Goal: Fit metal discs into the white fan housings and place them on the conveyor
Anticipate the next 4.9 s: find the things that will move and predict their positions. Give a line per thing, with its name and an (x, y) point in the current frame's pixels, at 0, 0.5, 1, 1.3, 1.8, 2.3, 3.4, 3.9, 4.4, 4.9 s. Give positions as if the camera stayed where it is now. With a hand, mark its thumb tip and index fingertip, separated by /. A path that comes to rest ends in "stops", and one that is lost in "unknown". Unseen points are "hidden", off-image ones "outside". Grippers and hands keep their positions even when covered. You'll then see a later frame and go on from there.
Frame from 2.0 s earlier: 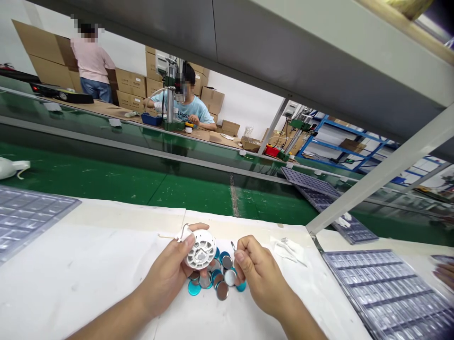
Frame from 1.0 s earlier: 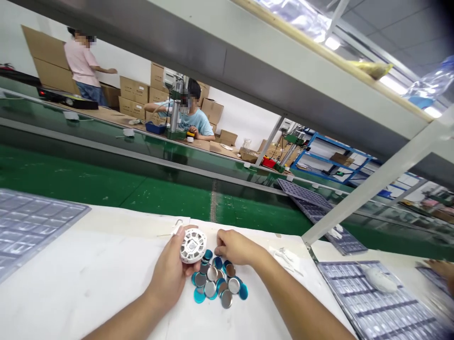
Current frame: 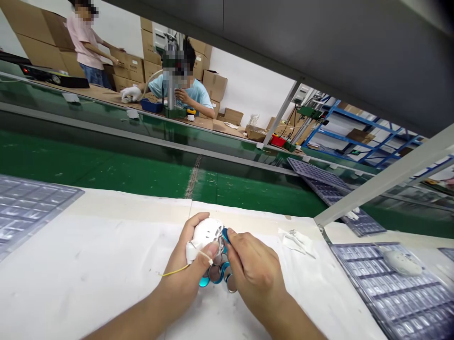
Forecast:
white fan housing: (209, 240) (209, 238) (208, 238) (208, 238) (210, 243) (221, 252) (240, 196) stops
blue metal disc: (226, 235) (224, 234) (221, 236) (219, 238) (213, 243) (223, 250) hidden hidden hidden hidden
crumpled white cloth: (297, 242) (297, 242) (297, 242) (297, 242) (297, 242) (297, 242) (297, 242) (235, 245) (225, 277) (211, 273)
left hand: (217, 240)/(208, 217) (218, 240)/(208, 216) (215, 237)/(208, 217) (213, 236)/(208, 217) (214, 238)/(215, 238) (221, 249)/(223, 254) (203, 214)/(206, 221) (234, 264)/(241, 249) (231, 270)/(238, 261) (228, 248)/(225, 279)
right hand: (237, 243)/(224, 233) (236, 245)/(224, 233) (234, 249)/(222, 235) (232, 253)/(218, 237) (239, 242)/(234, 221) (224, 250)/(218, 228) (264, 198)/(258, 197) (248, 240)/(250, 245) (237, 257)/(234, 266) (228, 267)/(231, 287)

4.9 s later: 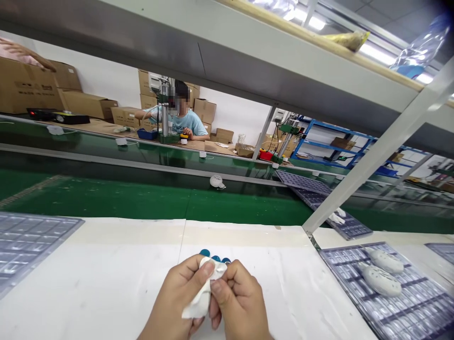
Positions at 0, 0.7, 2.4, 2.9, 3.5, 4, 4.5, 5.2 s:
white fan housing: (382, 281) (382, 281) (382, 281) (382, 270) (299, 268) (198, 262) (203, 271) (207, 286)
blue metal disc: hidden hidden (243, 280) (243, 280) (243, 280) (243, 287) (216, 283) (210, 293)
crumpled white cloth: (205, 288) (213, 298) (269, 225) (267, 247) stops
left hand: (213, 257)/(213, 286) (217, 269)/(214, 297) unknown
right hand: (215, 274)/(219, 294) (213, 289)/(222, 306) (284, 240)/(275, 232) (386, 263)/(408, 252) (284, 269)/(298, 228) (250, 291)/(250, 290) (219, 282)/(221, 286) (213, 288)/(208, 255)

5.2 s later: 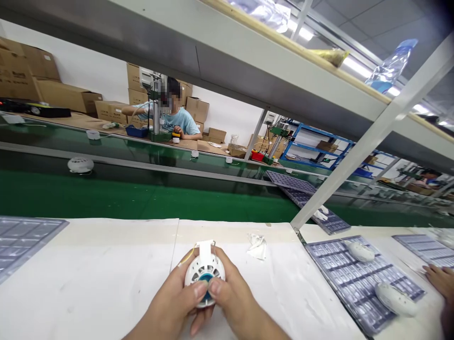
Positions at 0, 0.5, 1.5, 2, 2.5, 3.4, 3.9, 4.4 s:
white fan housing: (205, 279) (212, 275) (228, 298) (203, 226) (192, 196) stops
white fan housing: (396, 299) (396, 299) (396, 299) (405, 293) (331, 280) (198, 257) (206, 267) (205, 270)
blue metal disc: (206, 286) (202, 284) (215, 319) (199, 243) (190, 200) hidden hidden hidden
blue metal disc: hidden hidden hidden hidden hidden (230, 252) (218, 273) (216, 273)
left hand: (205, 273)/(203, 246) (218, 290)/(200, 246) (213, 295)/(205, 260) unknown
right hand: (210, 281)/(203, 252) (213, 278)/(203, 253) (217, 298)/(210, 263) (391, 276)/(442, 292) unknown

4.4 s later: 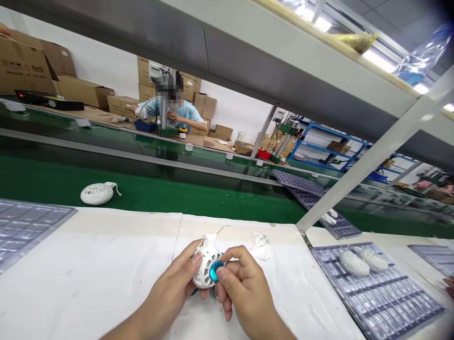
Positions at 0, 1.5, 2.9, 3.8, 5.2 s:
white fan housing: (206, 266) (174, 202) stops
white fan housing: (354, 263) (357, 253) (201, 253) (211, 260) (209, 282)
blue metal disc: hidden hidden (232, 264) (226, 260) (213, 287)
right hand: (219, 266)/(220, 266) (351, 246)/(381, 248) (234, 260)/(233, 264) (230, 253)/(230, 257) (222, 292)/(205, 251)

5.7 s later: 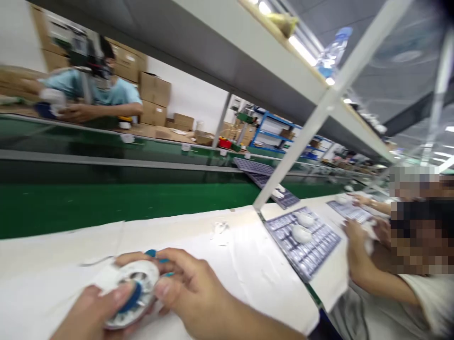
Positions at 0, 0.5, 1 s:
white fan housing: (116, 237) (107, 201) (107, 201)
white fan housing: (302, 234) (303, 231) (126, 279)
blue metal disc: (118, 242) (107, 207) hidden
right hand: (172, 281)/(170, 252) (292, 228)/(311, 220) (183, 280)/(187, 262)

